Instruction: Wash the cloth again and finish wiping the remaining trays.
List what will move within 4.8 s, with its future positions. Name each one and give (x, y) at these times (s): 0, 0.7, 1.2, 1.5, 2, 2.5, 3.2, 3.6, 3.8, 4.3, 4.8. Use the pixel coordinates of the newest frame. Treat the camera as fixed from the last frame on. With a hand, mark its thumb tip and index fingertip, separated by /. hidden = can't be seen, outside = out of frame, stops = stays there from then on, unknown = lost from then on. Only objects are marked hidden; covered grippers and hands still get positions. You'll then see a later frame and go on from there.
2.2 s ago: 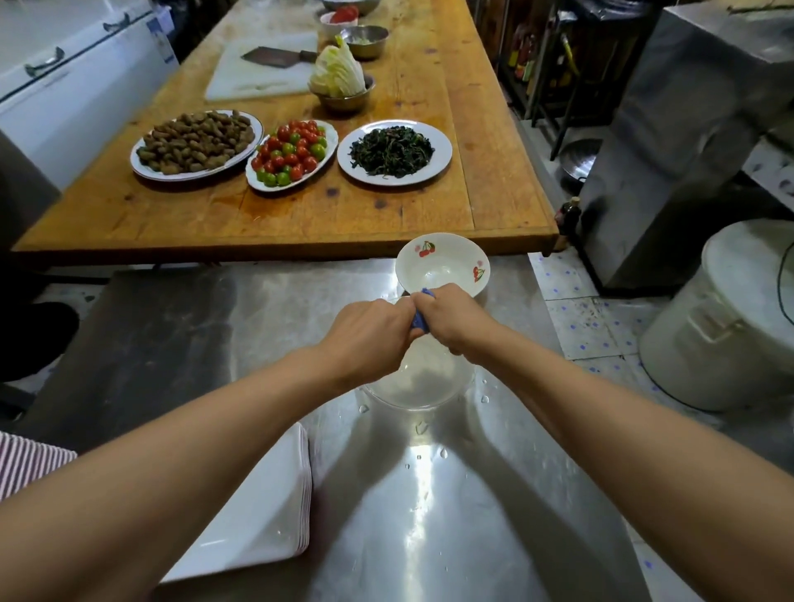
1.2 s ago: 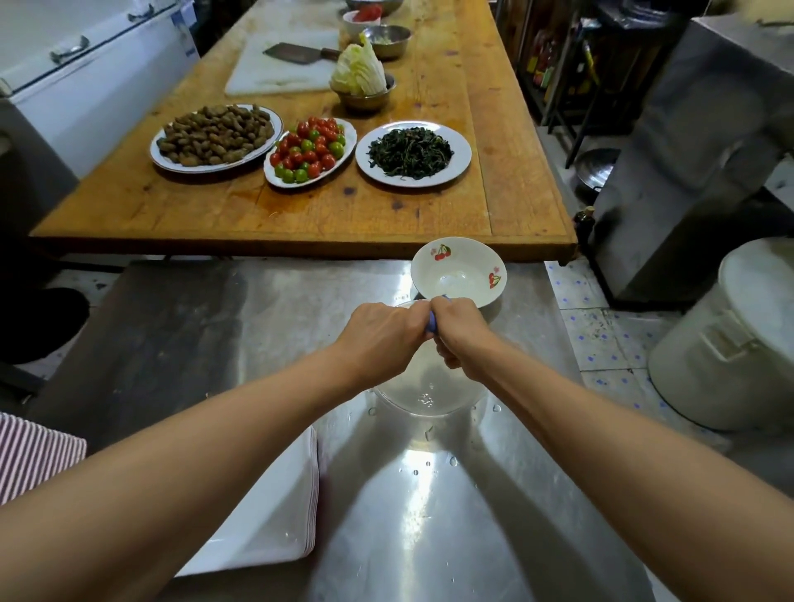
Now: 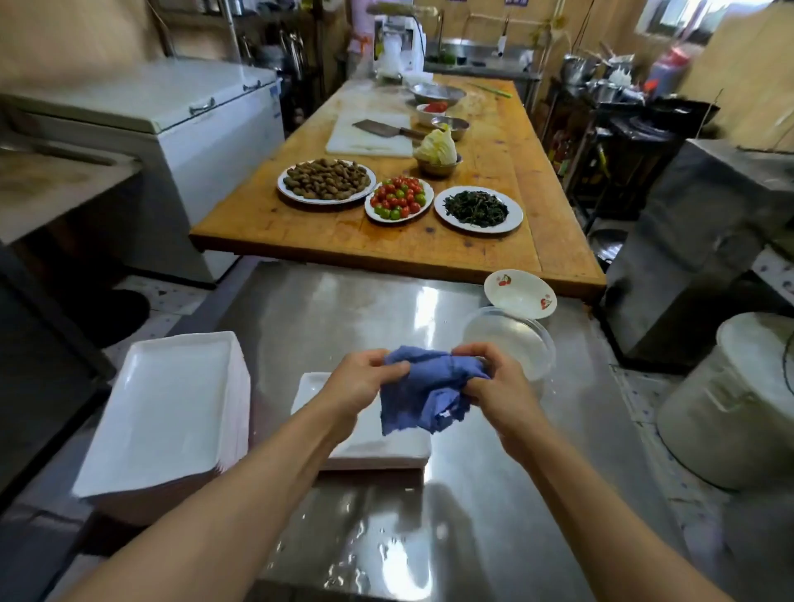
blue cloth: (428, 389) (328, 420) (368, 444) (385, 455) (393, 414) (331, 439) (373, 397) (394, 424) (318, 436) (404, 436) (411, 431)
left hand: (405, 365)/(412, 366) (317, 365)/(327, 368) (339, 454)/(356, 411) (354, 450)/(360, 438) (284, 447)/(280, 419) (284, 449)/(299, 408) (286, 447)/(293, 419) (284, 449)/(294, 422) (286, 448)/(296, 422) (282, 446)/(297, 405) (367, 458)/(367, 411)
right hand: (461, 376)/(451, 353) (352, 392)/(361, 376) (384, 453)/(380, 414) (406, 456)/(415, 458) (396, 431)/(401, 430) (327, 462)/(321, 437) (378, 393)/(378, 381) (390, 452)/(391, 437) (316, 460)/(316, 442) (411, 455)/(403, 440) (433, 453)/(424, 438)

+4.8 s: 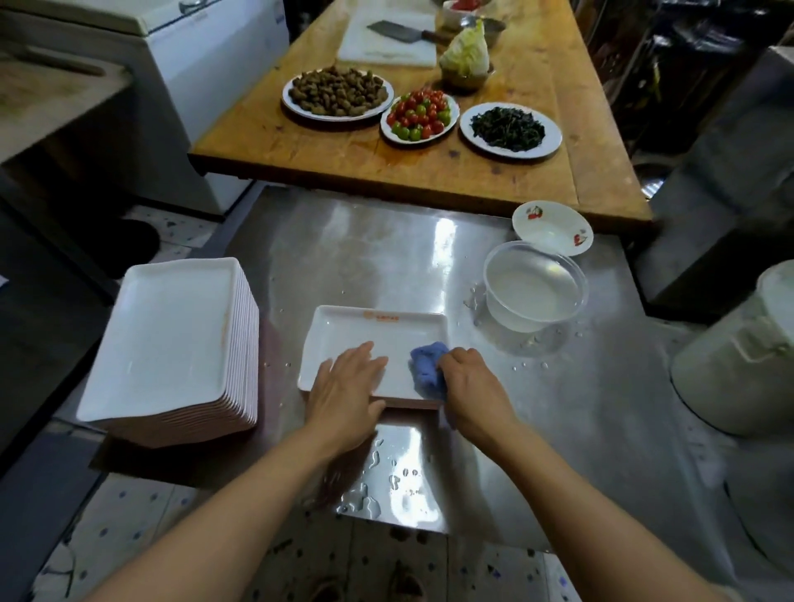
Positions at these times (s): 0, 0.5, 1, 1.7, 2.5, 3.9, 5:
blue cloth: (428, 369) (491, 373) (489, 313) (342, 250) (426, 319) (492, 223) (347, 283)
red and white rectangular tray: (376, 351) (378, 356) (375, 313) (322, 337) (347, 239) (383, 254) (286, 294)
left hand: (382, 394)/(382, 347) (365, 390)/(380, 392) (351, 304)/(354, 318) (264, 303)/(293, 301) (265, 228)/(288, 214) (308, 228)/(311, 204) (197, 273)/(221, 269)
right hand: (451, 391)/(442, 377) (510, 368)/(499, 363) (507, 301)/(496, 300) (340, 237)/(335, 174) (419, 298)/(415, 251) (488, 237)/(497, 153) (342, 293)/(340, 217)

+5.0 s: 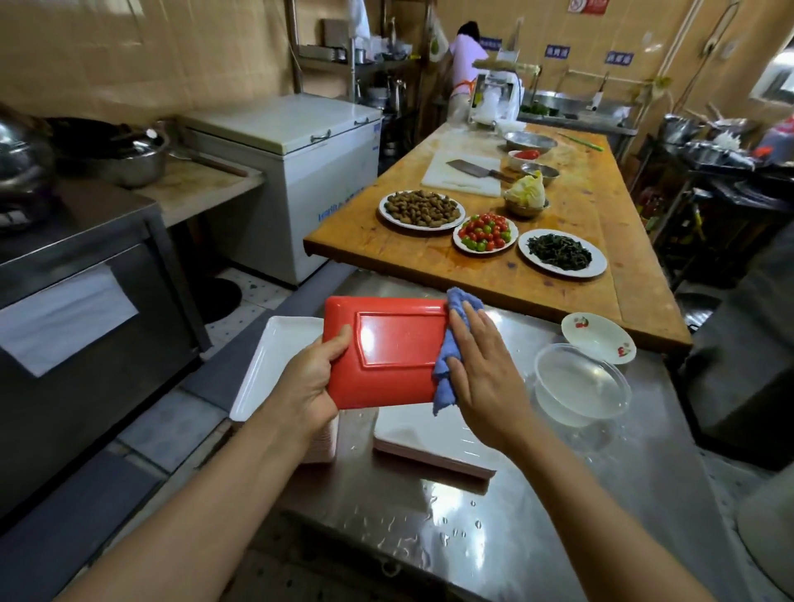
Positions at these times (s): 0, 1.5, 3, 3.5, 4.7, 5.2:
blue cloth: (452, 348) (419, 380) (464, 394) (398, 399) (395, 423) (479, 427)
red and white rectangular tray: (392, 351) (294, 372) stops
left hand: (354, 326)/(364, 325) (265, 448)/(282, 416) (376, 424)/(388, 402) (377, 424)/(387, 398) (378, 433)/(382, 412) (373, 432)/(386, 401)
right hand: (449, 353)/(452, 304) (423, 369)/(422, 356) (457, 414)/(455, 407) (404, 405)/(395, 392) (398, 448)/(383, 426) (481, 444)/(479, 445)

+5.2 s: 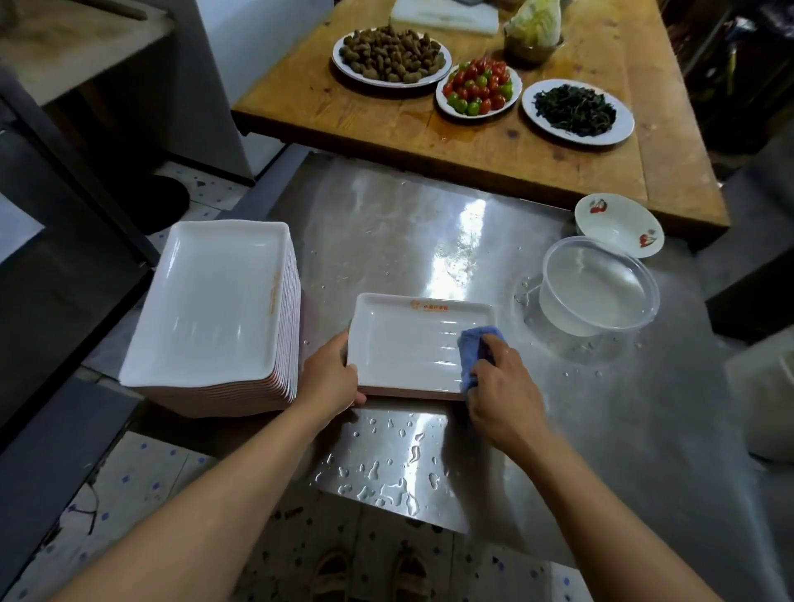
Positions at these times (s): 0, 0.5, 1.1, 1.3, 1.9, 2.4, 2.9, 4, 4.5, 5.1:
blue cloth: (475, 354) (388, 334) (499, 372) (540, 369) (564, 385) (543, 228) (434, 183) (601, 359) (678, 337) (612, 280)
red and white rectangular tray: (421, 344) (421, 344) (421, 344) (421, 344) (431, 333) (420, 316) (410, 326) (494, 268) (524, 295) (476, 275)
left hand: (343, 367)/(358, 327) (347, 371)/(368, 329) (361, 363)/(348, 328) (436, 387)/(432, 335) (427, 363)/(452, 348) (392, 281)/(412, 265) (374, 266)/(391, 246) (440, 260)/(452, 247) (514, 266)/(521, 193) (421, 234)/(420, 213)
right hand: (477, 374)/(474, 374) (391, 369)/(376, 335) (506, 375)/(499, 382) (546, 363)/(536, 379) (568, 378)/(557, 379) (539, 261)/(539, 186) (431, 207)/(430, 99) (565, 323)/(591, 280) (615, 339)/(626, 237) (612, 252)/(634, 186)

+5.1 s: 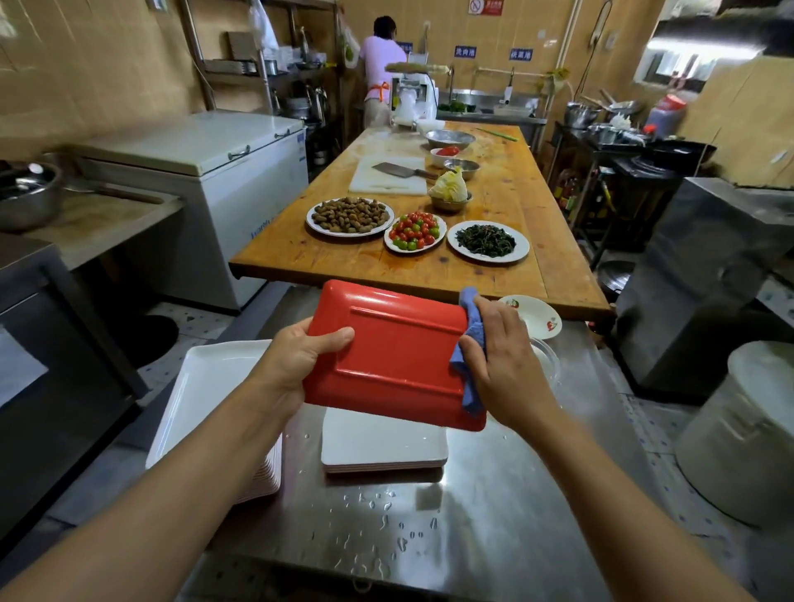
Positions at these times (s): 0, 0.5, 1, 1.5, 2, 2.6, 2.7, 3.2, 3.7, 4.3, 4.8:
blue cloth: (469, 348) (462, 355) (335, 361) (394, 368) (333, 370) (348, 401) (351, 402) (383, 401) (424, 425) (399, 406) (337, 424)
red and white rectangular tray: (396, 355) (399, 356) (377, 364) (306, 368) (203, 359) (218, 406) (218, 406) (215, 399) stops
left hand: (355, 333)/(354, 321) (359, 334)/(365, 346) (315, 350)/(333, 348) (234, 364)/(250, 358) (179, 384)/(185, 370) (190, 493)/(207, 467) (189, 497)/(209, 465) (267, 431)/(243, 423) (327, 446)/(318, 428) (321, 455)/(334, 425) (322, 455)/(332, 416)
right hand: (462, 332)/(470, 296) (452, 389)/(459, 342) (335, 377)/(331, 331) (399, 355)/(387, 340) (333, 357)/(329, 346) (343, 391)/(340, 376) (347, 393)/(344, 377) (382, 395)/(380, 379) (425, 429)/(428, 415) (402, 393)/(395, 396) (340, 428)/(335, 410)

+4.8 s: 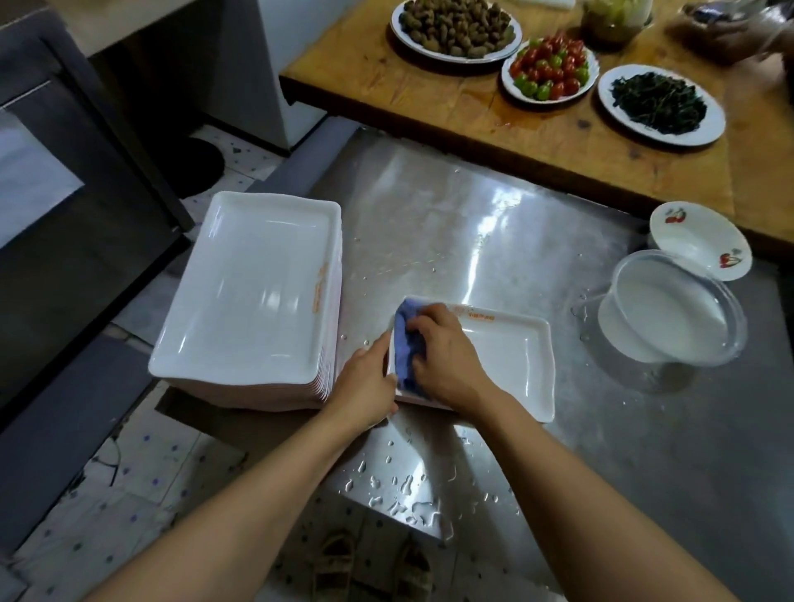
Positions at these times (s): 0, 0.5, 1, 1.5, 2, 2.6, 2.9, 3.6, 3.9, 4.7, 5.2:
blue cloth: (408, 341) (433, 382) (525, 361) (527, 400) (619, 417) (632, 436) (662, 405) (566, 222) (661, 240) (780, 440) (734, 348)
red and white rectangular tray: (478, 357) (478, 357) (478, 357) (478, 357) (478, 357) (477, 369) (531, 333) (474, 366) (510, 350) (582, 331) (584, 362)
left hand: (384, 373)/(401, 326) (381, 377)/(402, 331) (382, 367)/(408, 330) (384, 373)/(405, 340) (479, 394)/(478, 341) (486, 421)/(504, 411) (533, 340)/(521, 333) (473, 286)/(483, 281) (475, 267)/(489, 265) (585, 229)/(480, 125) (640, 340)/(630, 221)
right hand: (412, 348)/(408, 321) (447, 404)/(439, 389) (537, 371)/(529, 353) (536, 403)/(519, 392) (630, 432)/(622, 443) (635, 428)/(626, 436) (672, 392)/(670, 383) (572, 264)/(569, 210) (660, 257)/(687, 221) (714, 433)/(758, 325) (685, 338)/(750, 241)

